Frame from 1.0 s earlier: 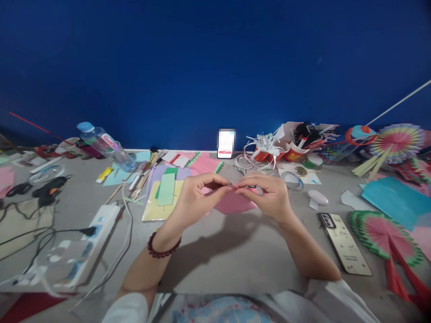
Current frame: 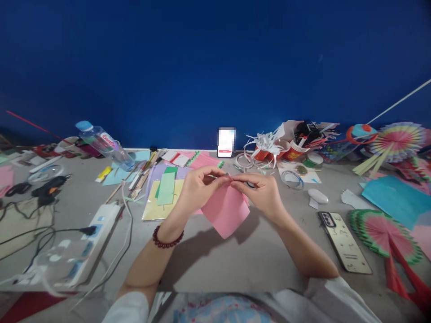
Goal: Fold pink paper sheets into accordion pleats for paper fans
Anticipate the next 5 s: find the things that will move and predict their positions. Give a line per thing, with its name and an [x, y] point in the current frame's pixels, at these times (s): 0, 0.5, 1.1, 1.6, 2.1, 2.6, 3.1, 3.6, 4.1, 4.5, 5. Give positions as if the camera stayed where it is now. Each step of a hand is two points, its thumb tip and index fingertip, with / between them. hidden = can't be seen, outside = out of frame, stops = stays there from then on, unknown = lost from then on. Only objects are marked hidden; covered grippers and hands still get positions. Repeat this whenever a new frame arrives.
pink paper sheet with green edges: [226, 206] [231, 202] [230, 194] [234, 191] [232, 195] [234, 194] [233, 195] [230, 191] [231, 186] stops
left hand: [232, 179]/[226, 177] [231, 183]/[231, 180] [227, 176]/[224, 174] [229, 180]/[228, 179] [223, 178]/[226, 181] [222, 177]/[225, 182] [224, 180]/[226, 183] [219, 178]/[219, 182] [221, 179]/[222, 178] [222, 178]/[225, 181] [222, 179]/[223, 183]
right hand: [233, 182]/[228, 179] [234, 182]/[231, 183] [232, 184]/[230, 180] [236, 181]/[233, 183] [231, 185]/[228, 180] [235, 182]/[230, 183] [232, 185]/[230, 183] [237, 182]/[235, 182] [238, 179]/[235, 183] [237, 183]/[235, 178] [239, 180]/[239, 182]

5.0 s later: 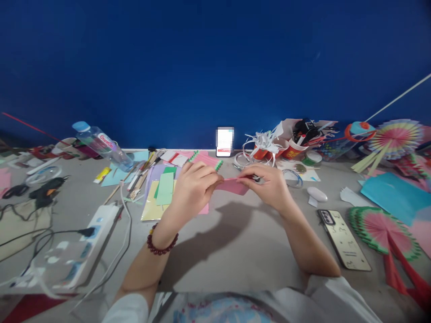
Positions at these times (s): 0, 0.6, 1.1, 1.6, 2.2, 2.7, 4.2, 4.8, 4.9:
pink paper sheet with green edges: [230, 186] [231, 188] [229, 187] [231, 187] [229, 195] [234, 190] [237, 194] stops
left hand: [220, 177]/[221, 182] [225, 179]/[228, 183] [221, 177]/[224, 181] [225, 181]/[226, 184] [234, 181]/[236, 182] [234, 179]/[236, 182] [236, 182]/[238, 181] [235, 181]/[236, 183] [231, 180]/[231, 182]
right hand: [237, 178]/[237, 181] [236, 184]/[236, 173] [241, 182]/[240, 171] [242, 178]/[239, 168] [238, 181]/[237, 179] [240, 183]/[236, 181] [241, 181]/[240, 181] [251, 172]/[249, 174] [254, 167]/[253, 170]

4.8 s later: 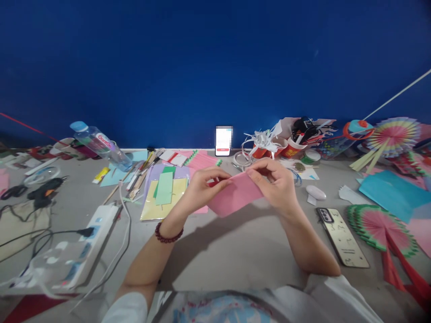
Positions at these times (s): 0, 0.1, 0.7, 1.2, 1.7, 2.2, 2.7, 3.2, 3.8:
pink paper sheet with green edges: [235, 192] [235, 191] [239, 181] [239, 177] [236, 161] [234, 189] [230, 188] [231, 188] [229, 180]
left hand: [234, 180]/[234, 182] [230, 179]/[229, 181] [217, 171]/[218, 168] [216, 168]/[219, 168] [227, 168]/[218, 180] [228, 184]/[231, 189] [223, 179]/[216, 186] [218, 176]/[219, 177] [215, 176]/[216, 179]
right hand: [249, 170]/[247, 173] [252, 166]/[252, 169] [259, 155]/[260, 157] [255, 154]/[254, 156] [221, 186]/[220, 188] [243, 168]/[238, 165] [240, 170]/[238, 172] [242, 171]/[240, 171] [242, 173]/[242, 176]

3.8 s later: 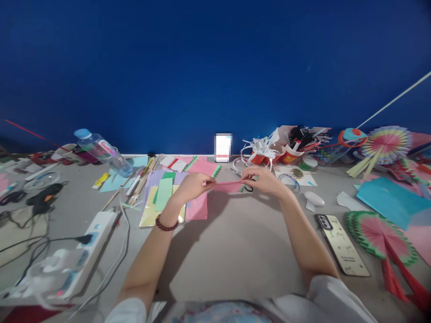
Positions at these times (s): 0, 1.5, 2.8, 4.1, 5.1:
pink paper sheet with green edges: [228, 187] [227, 196] [226, 196] [226, 195] [225, 192]
left hand: [215, 183]/[216, 186] [221, 227]/[225, 212] [215, 210]/[219, 210] [221, 209]/[220, 207] [217, 203]/[218, 203]
right hand: [241, 179]/[241, 183] [237, 221]/[232, 208] [244, 207]/[239, 207] [241, 202]/[237, 202] [242, 193]/[240, 195]

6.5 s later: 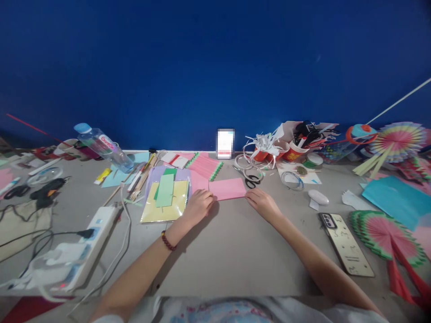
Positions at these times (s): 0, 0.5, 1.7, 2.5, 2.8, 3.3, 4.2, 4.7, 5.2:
left hand: [213, 200]/[214, 204] [212, 202]/[214, 204] [212, 202]/[216, 204] [212, 203]/[212, 207] [212, 208]/[215, 209] [213, 213]/[217, 209] [220, 213]/[222, 200] [228, 217]/[226, 198] [222, 210]/[225, 200]
right hand: [247, 196]/[244, 198] [247, 197]/[244, 198] [248, 197]/[243, 199] [249, 198]/[244, 199] [250, 203]/[243, 199] [251, 204]/[242, 198] [251, 206]/[241, 195] [238, 210]/[236, 195] [243, 203]/[238, 194]

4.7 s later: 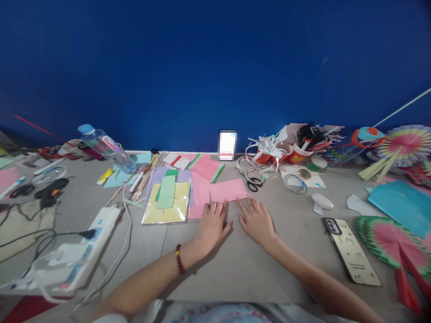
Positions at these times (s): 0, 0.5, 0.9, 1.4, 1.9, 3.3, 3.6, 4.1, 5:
pink paper sheet with green edges: [228, 190] [228, 191] [229, 190] [229, 191] [232, 191] [244, 203] [240, 206] [236, 210] [235, 210]
left hand: [230, 220]/[228, 201] [224, 213]/[227, 203] [232, 201]/[231, 199] [229, 198]/[228, 201] [231, 192]/[232, 189] [235, 201]/[240, 201] [236, 197]/[240, 194] [232, 198]/[237, 200] [237, 201]/[239, 202]
right hand: [240, 213]/[238, 198] [245, 206]/[240, 197] [248, 199]/[242, 195] [248, 196]/[243, 193] [239, 187]/[236, 187] [237, 198]/[232, 200] [241, 187]/[239, 188] [244, 190]/[240, 185] [240, 195]/[241, 197]

